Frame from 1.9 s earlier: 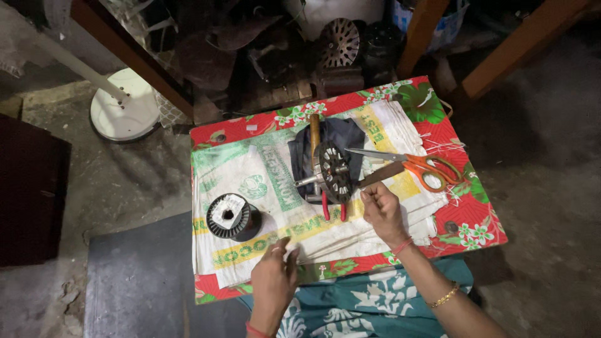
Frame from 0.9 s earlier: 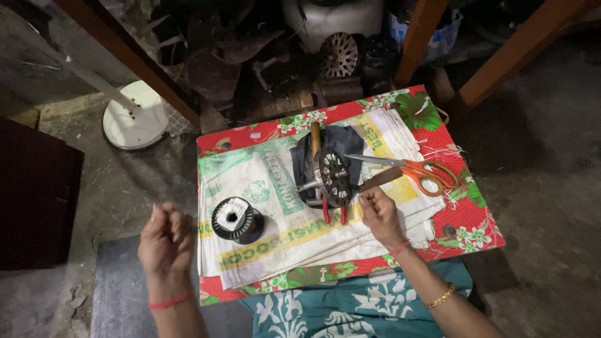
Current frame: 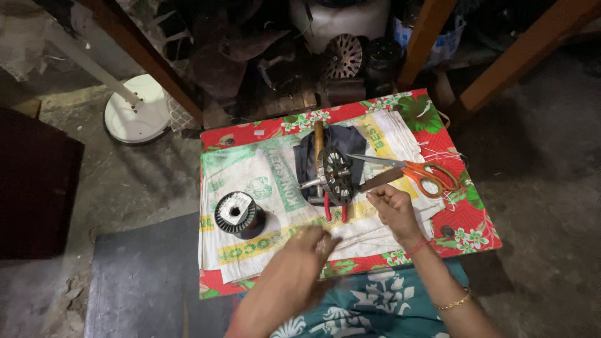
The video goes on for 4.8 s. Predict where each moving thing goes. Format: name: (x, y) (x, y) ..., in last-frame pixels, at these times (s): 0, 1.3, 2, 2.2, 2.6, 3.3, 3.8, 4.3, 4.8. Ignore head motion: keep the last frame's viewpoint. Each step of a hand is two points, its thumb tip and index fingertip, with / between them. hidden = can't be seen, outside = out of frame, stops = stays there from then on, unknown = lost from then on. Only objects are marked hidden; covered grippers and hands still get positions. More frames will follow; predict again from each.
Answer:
thin winding wire: (366, 193) (330, 174) (333, 174) (334, 173) (333, 173) (332, 179) (342, 194) (332, 177) (325, 178)
left hand: (329, 280)/(336, 236) (323, 204)/(324, 203) (314, 178)/(312, 167) (316, 178)/(317, 175) (315, 185)/(315, 182) (324, 200)/(324, 181) (335, 201)/(336, 193) (313, 185)/(314, 184) (312, 185)/(313, 185)
right hand: (370, 196)/(370, 200) (335, 174)/(339, 177) (340, 177)/(339, 174) (340, 174)/(341, 174) (338, 175)/(341, 176) (340, 182)/(342, 179) (346, 196)/(346, 196) (338, 178)/(340, 182) (334, 184)/(329, 176)

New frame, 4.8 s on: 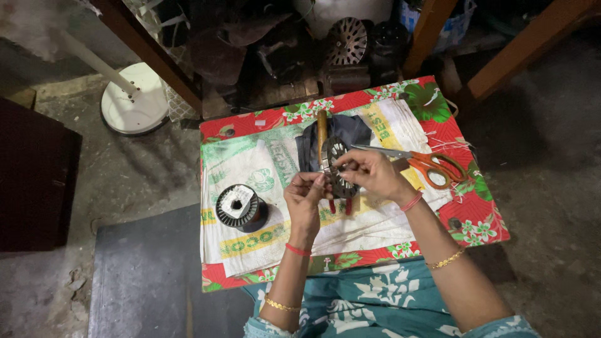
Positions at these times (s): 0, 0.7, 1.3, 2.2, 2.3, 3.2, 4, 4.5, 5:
thin winding wire: (333, 170) (334, 175) (334, 174) (358, 157) (371, 155) (344, 179) (334, 173) (333, 167) (348, 155)
left hand: (320, 176)/(321, 177) (331, 177)/(332, 178) (317, 169)/(317, 171) (318, 169)/(315, 165) (313, 169)/(311, 165) (343, 184)/(346, 183) (318, 173)/(318, 174) (312, 165)/(313, 168) (320, 164)/(322, 166)
right hand: (344, 176)/(338, 167) (341, 176)/(340, 172) (340, 177)/(340, 173) (364, 158)/(370, 162) (374, 156)/(379, 159) (353, 181)/(341, 172) (341, 175)/(339, 171) (339, 168)/(342, 168) (352, 153)/(357, 156)

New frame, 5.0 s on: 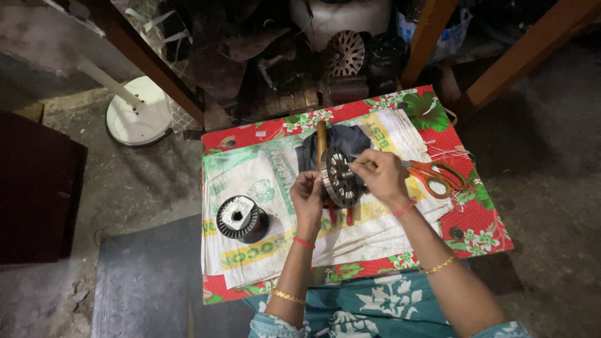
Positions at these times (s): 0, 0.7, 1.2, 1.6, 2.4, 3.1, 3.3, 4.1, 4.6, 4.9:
thin winding wire: (347, 165) (365, 188) (337, 188) (332, 183) (349, 166) (373, 192) (359, 193) (333, 186) (337, 169) (368, 165)
left hand: (320, 175)/(321, 177) (356, 198)/(360, 189) (334, 194)/(337, 195) (316, 180)/(317, 181) (318, 176)/(320, 177) (363, 200)/(368, 191) (355, 201)/(355, 198) (307, 179)/(309, 181) (311, 175)/(313, 177) (315, 175)/(315, 174)
right hand: (351, 164)/(356, 167) (374, 189)/(375, 188) (345, 189)/(342, 183) (340, 187)/(339, 181) (355, 167)/(360, 169) (381, 198)/(383, 195) (365, 191)/(356, 181) (342, 187)/(341, 183) (344, 167)/(349, 169) (373, 166)/(377, 169)

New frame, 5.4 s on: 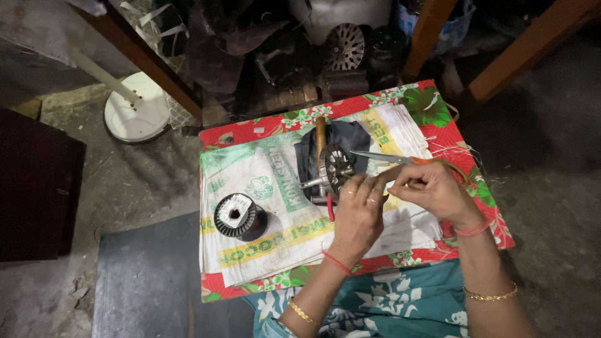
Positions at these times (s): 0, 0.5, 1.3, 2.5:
thin winding wire: (387, 192) (345, 189) (342, 181) (374, 180)
left hand: (378, 198)/(379, 180) (348, 197)/(352, 197) (313, 176)/(317, 180) (260, 234)/(214, 233)
right hand: (396, 191)/(399, 193) (351, 192)/(344, 181) (346, 182)/(349, 180) (378, 179)/(385, 183)

